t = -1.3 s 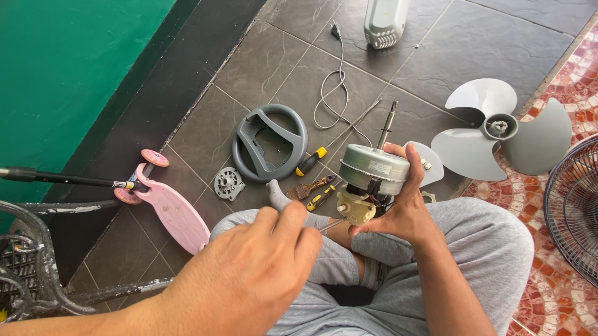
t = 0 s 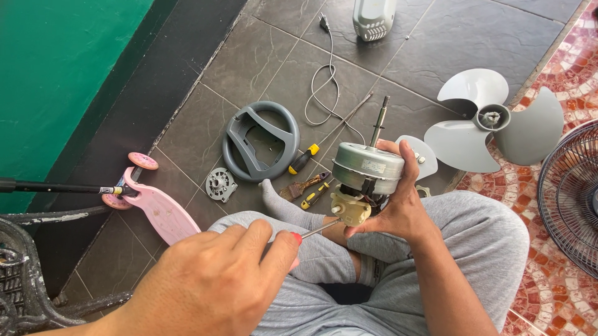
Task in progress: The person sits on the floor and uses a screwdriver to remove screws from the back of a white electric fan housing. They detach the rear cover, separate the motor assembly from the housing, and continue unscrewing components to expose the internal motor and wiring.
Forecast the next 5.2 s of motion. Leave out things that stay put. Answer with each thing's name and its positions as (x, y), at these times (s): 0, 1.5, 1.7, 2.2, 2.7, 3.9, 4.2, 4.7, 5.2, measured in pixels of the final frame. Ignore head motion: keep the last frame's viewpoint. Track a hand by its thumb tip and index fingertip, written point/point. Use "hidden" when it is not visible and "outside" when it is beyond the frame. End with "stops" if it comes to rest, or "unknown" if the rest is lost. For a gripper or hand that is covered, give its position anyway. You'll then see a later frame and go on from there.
silver fan motor with cream gearbox: (366, 172) (366, 170) (366, 170) (364, 169) (364, 168) (373, 180) (372, 183) (373, 178) (366, 175)
red-handled screwdriver: (299, 238) (284, 236) (280, 236) (260, 238) (336, 236) (255, 140) (255, 141) (263, 139) (262, 241)
left hand: (275, 267)/(269, 246) (274, 260)/(260, 237) (274, 255)/(260, 234) (259, 261)/(259, 229) (337, 232)/(338, 213) (263, 153)/(264, 154) (266, 152)/(264, 154) (263, 146)/(256, 142) (250, 260)/(259, 231)
right hand: (349, 239)/(409, 144) (349, 238)/(408, 141) (349, 238)/(408, 141) (348, 239)/(407, 141) (346, 239)/(408, 140) (352, 232)/(419, 148) (350, 227)/(412, 153) (351, 244)/(416, 152) (348, 243)/(413, 151)

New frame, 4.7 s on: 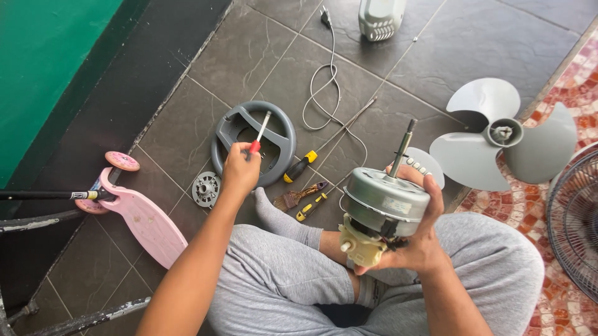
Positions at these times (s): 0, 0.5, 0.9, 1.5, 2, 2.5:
red-handled screwdriver: (256, 146) (265, 293) (308, 299) (320, 292) (337, 287) (350, 283)
left hand: (256, 154)/(248, 148) (251, 314)/(262, 282) (288, 324)/(297, 298) (288, 321)/(301, 289) (309, 329)/(300, 303) (310, 325)/(300, 308)

